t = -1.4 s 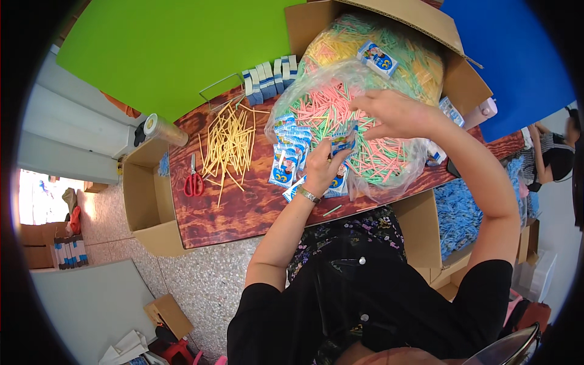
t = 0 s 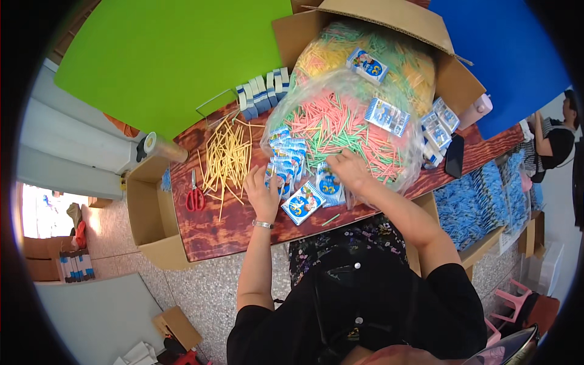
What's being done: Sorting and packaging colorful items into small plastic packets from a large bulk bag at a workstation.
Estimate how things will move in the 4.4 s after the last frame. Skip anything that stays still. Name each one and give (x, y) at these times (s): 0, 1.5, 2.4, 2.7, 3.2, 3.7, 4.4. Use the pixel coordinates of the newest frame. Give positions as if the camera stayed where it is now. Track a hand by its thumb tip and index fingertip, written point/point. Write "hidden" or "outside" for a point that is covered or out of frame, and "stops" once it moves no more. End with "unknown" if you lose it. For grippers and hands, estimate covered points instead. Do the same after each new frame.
blue and white candy packet: (328, 182) (342, 169) (344, 161) (342, 159) (343, 158) (339, 156) (328, 163)
bunch of pink and green candy straws: hidden hidden (373, 143) (365, 144) (355, 147) hidden hidden
left hand: (275, 176)/(266, 168) (342, 173)/(334, 176) (345, 166)/(336, 164) (342, 165)/(334, 161) (335, 166)/(335, 157) (340, 164)/(334, 156) (334, 166)/(326, 157)
right hand: (338, 169)/(336, 165) (385, 156)/(384, 151) (374, 149)/(382, 157) (372, 152)/(381, 150) (374, 143)/(376, 143) (368, 144)/(371, 142) (379, 159)/(377, 158)

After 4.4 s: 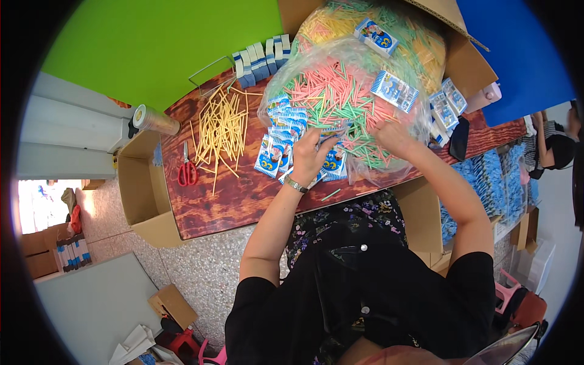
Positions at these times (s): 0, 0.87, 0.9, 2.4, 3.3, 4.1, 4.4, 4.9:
blue and white candy packet: (330, 138) (339, 136) (338, 136) (274, 158) (284, 143) stops
blue and white candy packet: (334, 162) (334, 162) (334, 162) (334, 162) (329, 154) (328, 141) (354, 131) (342, 135)
left hand: (335, 141)/(327, 132) (336, 140)/(333, 132) (336, 140)/(333, 132) (273, 159)/(266, 153) (290, 140)/(268, 129) (331, 140)/(325, 135) (353, 135)/(339, 140) (342, 144)/(331, 147)
right hand: (381, 137)/(379, 136) (369, 130)/(378, 127) (365, 129)/(373, 128) (339, 131)/(331, 114) (335, 147)/(335, 134) (342, 128)/(342, 122) (364, 120)/(363, 114) (385, 128)/(386, 122)

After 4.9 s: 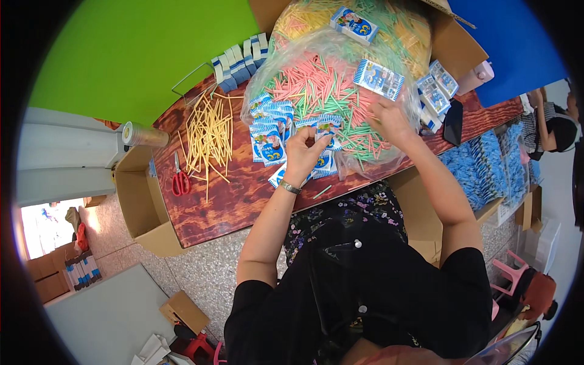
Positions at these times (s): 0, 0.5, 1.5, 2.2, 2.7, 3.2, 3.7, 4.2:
blue and white candy packet: (327, 130) (326, 133) (330, 134) (327, 126) (323, 127) (325, 129) (328, 125) (328, 115)
bunch of pink candy straws: hidden hidden (366, 111) (352, 105) (343, 111) (343, 114) hidden hidden
left hand: (329, 138)/(318, 143) (329, 140)/(318, 147) (334, 138)/(321, 146) (330, 134)/(320, 131) (329, 134)/(318, 132) (330, 139)/(321, 127) (338, 130)/(329, 115) (338, 125)/(329, 107)
right hand: (373, 117)/(374, 111) (363, 112)/(366, 105) (367, 104)/(366, 117) (364, 116)/(366, 110) (360, 111)/(361, 103) (366, 107)/(364, 104) (355, 111)/(352, 103) (352, 103)/(340, 90)

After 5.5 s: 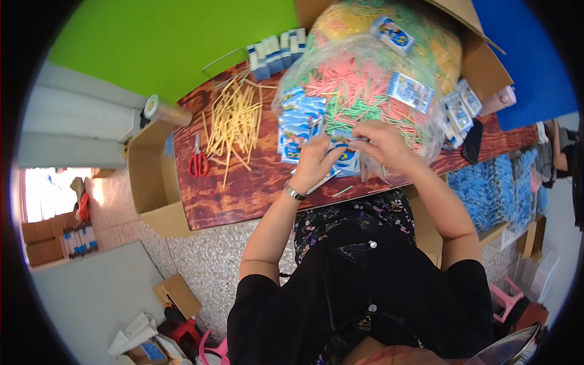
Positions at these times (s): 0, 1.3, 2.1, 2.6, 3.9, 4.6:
blue and white candy packet: (343, 151) (346, 146) (345, 136) (347, 131) (350, 125) (348, 126)
bunch of green candy straws: hidden hidden (375, 94) (388, 90) (373, 105) (366, 118)
left hand: (339, 152)/(335, 141) (352, 156)/(335, 161) (349, 144)/(337, 146) (355, 140)/(341, 136) (356, 137)/(345, 131) (350, 133)/(340, 123)
right hand: (355, 145)/(358, 138) (366, 117)/(369, 102) (376, 105)/(379, 99) (388, 98)/(387, 95) (377, 116)/(388, 120) (387, 125)/(388, 118)

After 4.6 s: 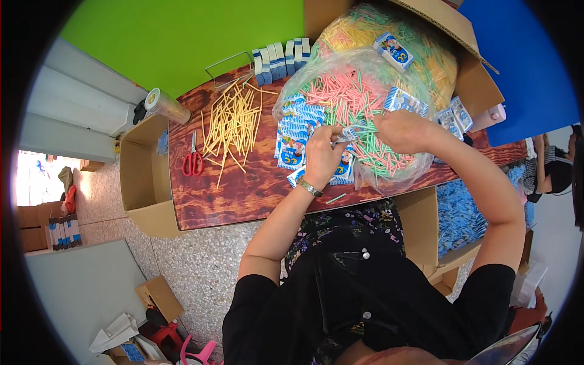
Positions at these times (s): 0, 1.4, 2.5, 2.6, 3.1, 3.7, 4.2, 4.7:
blue and white candy packet: (347, 135) (343, 128) (302, 128) (303, 129) hidden hidden hidden hidden
blue and white candy packet: hidden (339, 162) (339, 162) (340, 160) (347, 154) stops
bunch of green and pink candy straws: hidden hidden hidden hidden hidden hidden (378, 114) (391, 124)
left hand: (349, 142)/(340, 132) (337, 147)/(330, 124) (326, 153)/(319, 138) (336, 153)/(330, 146) (352, 166)/(338, 166) (353, 161)/(343, 161) (348, 158)/(336, 159) (348, 157)/(335, 156)
right hand: (385, 136)/(386, 130) (356, 127)/(350, 115) (357, 142)/(353, 136) (355, 143)/(353, 137) (383, 140)/(383, 134) (366, 132)/(377, 122) (381, 124)/(381, 122) (398, 134)/(400, 132)

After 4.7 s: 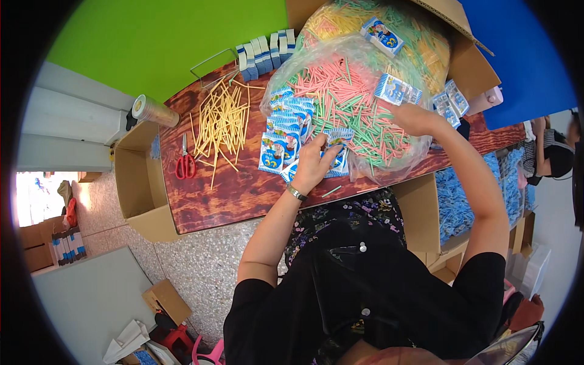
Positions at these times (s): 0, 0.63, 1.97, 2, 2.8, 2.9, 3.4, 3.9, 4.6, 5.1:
blue and white candy packet: (338, 141) (336, 140) (331, 128) (329, 129) hidden hidden hidden hidden hidden hidden
blue and white candy packet: hidden hidden (332, 157) (332, 157) (332, 157) (332, 157) (335, 152) (341, 131) (365, 139) (346, 130)
left hand: (340, 148)/(326, 149) (336, 146)/(327, 135) (336, 144)/(326, 123) (333, 144)/(323, 122) (262, 164)/(257, 157) (264, 161)/(257, 153) (322, 168)/(319, 155) (334, 133)/(325, 133) (355, 145)/(350, 147) (344, 144)/(328, 145)
right hand: (390, 121)/(393, 119) (389, 123)/(393, 120) (350, 133)/(345, 115) (349, 133)/(347, 117) (340, 141)/(347, 129) (341, 139)/(347, 125) (343, 137)/(345, 125) (348, 121)/(350, 116) (359, 136)/(366, 130) (387, 139)/(384, 123)

